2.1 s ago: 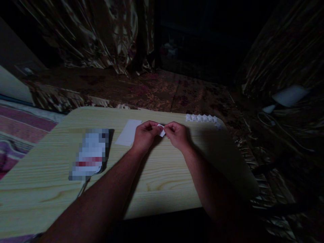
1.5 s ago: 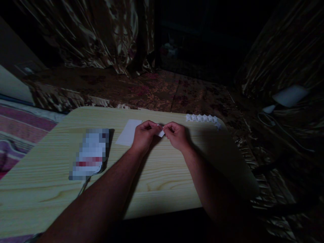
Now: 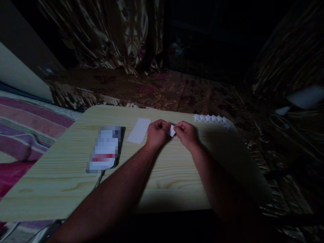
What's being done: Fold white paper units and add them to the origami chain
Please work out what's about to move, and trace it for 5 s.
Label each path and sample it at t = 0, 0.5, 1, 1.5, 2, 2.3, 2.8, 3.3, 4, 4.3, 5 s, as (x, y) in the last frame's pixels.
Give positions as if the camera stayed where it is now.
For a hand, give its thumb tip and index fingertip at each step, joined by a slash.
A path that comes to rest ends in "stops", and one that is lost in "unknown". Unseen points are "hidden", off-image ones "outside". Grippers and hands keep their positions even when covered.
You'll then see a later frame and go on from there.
left hand: (171, 124)/(170, 127) (171, 125)/(170, 127) (174, 128)/(171, 124) (173, 127)/(171, 125) (171, 126)/(171, 124) (171, 126)/(171, 124) (171, 126)/(169, 122) (171, 125)/(168, 119) (172, 125)/(168, 122) stops

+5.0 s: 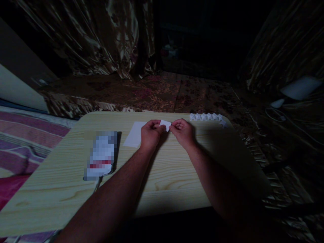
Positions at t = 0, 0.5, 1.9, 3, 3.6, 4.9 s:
left hand: (166, 127)/(162, 124) (166, 126)/(163, 124) (165, 126)/(162, 124) (165, 125)/(163, 128) (167, 125)/(165, 128) (167, 130)/(165, 131)

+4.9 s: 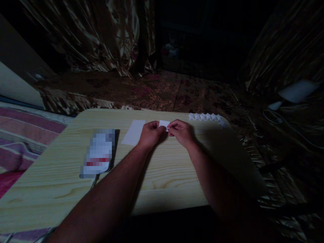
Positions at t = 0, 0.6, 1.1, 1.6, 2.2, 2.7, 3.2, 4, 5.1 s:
left hand: (166, 128)/(164, 130) (165, 128)/(163, 129) (166, 126)/(163, 128) (165, 126)/(162, 123) (167, 127)/(165, 119) (167, 128)/(165, 120) (168, 128)/(165, 124) (168, 129)/(166, 122) (170, 135)/(167, 123)

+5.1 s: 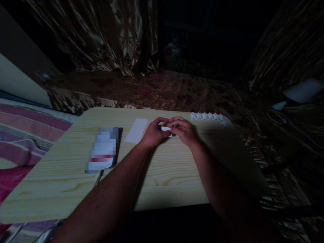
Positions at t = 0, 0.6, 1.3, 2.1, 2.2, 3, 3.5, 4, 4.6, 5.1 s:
small folded white paper: (167, 130) (164, 126) (167, 126) (165, 127) (165, 127) (166, 127) (166, 126) (165, 126) stops
left hand: (172, 133)/(169, 122) (170, 129)/(166, 120) (168, 126)/(166, 121) (169, 130)/(166, 123) (168, 129)/(166, 122) (168, 129)/(164, 123) (167, 129)/(165, 122) (168, 127)/(164, 122) (166, 125)/(161, 122) (168, 127)/(166, 120)

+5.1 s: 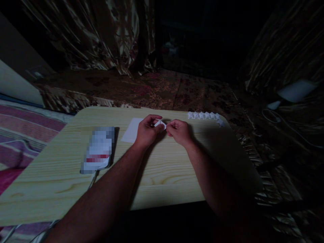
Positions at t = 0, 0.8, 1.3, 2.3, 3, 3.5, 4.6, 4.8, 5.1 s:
small folded white paper: (160, 124) (165, 129) (166, 129) (166, 129) (166, 127) (165, 128) (165, 130) stops
left hand: (165, 126)/(162, 119) (165, 126)/(164, 124) (165, 126)/(164, 124) (167, 128)/(166, 123) (168, 127)/(166, 127) stops

